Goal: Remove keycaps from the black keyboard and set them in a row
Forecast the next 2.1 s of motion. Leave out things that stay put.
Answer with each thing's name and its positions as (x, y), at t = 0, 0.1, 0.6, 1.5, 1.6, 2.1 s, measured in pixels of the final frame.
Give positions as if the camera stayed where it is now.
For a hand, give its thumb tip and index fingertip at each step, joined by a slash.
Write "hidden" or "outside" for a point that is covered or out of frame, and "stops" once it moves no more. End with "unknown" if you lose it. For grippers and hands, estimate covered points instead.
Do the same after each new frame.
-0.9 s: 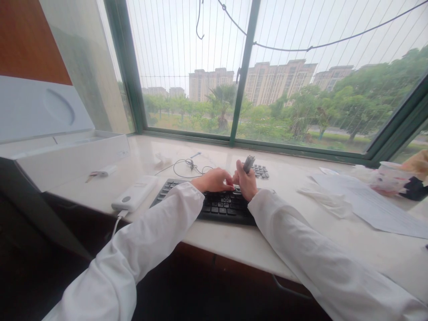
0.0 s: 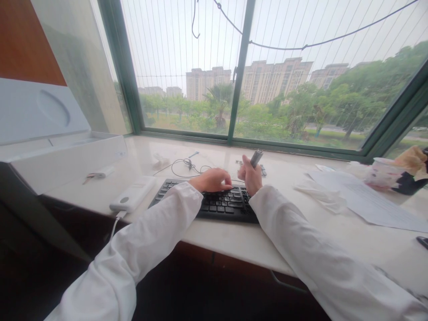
dark gray keycap removal tool: (255, 160) (253, 161) (249, 163) (241, 167) (241, 167) (231, 175)
right hand: (244, 155)/(248, 171) (243, 156)/(247, 171) (240, 158)/(240, 174) (231, 163)/(233, 176) (231, 163)/(233, 176) (220, 170)/(224, 181)

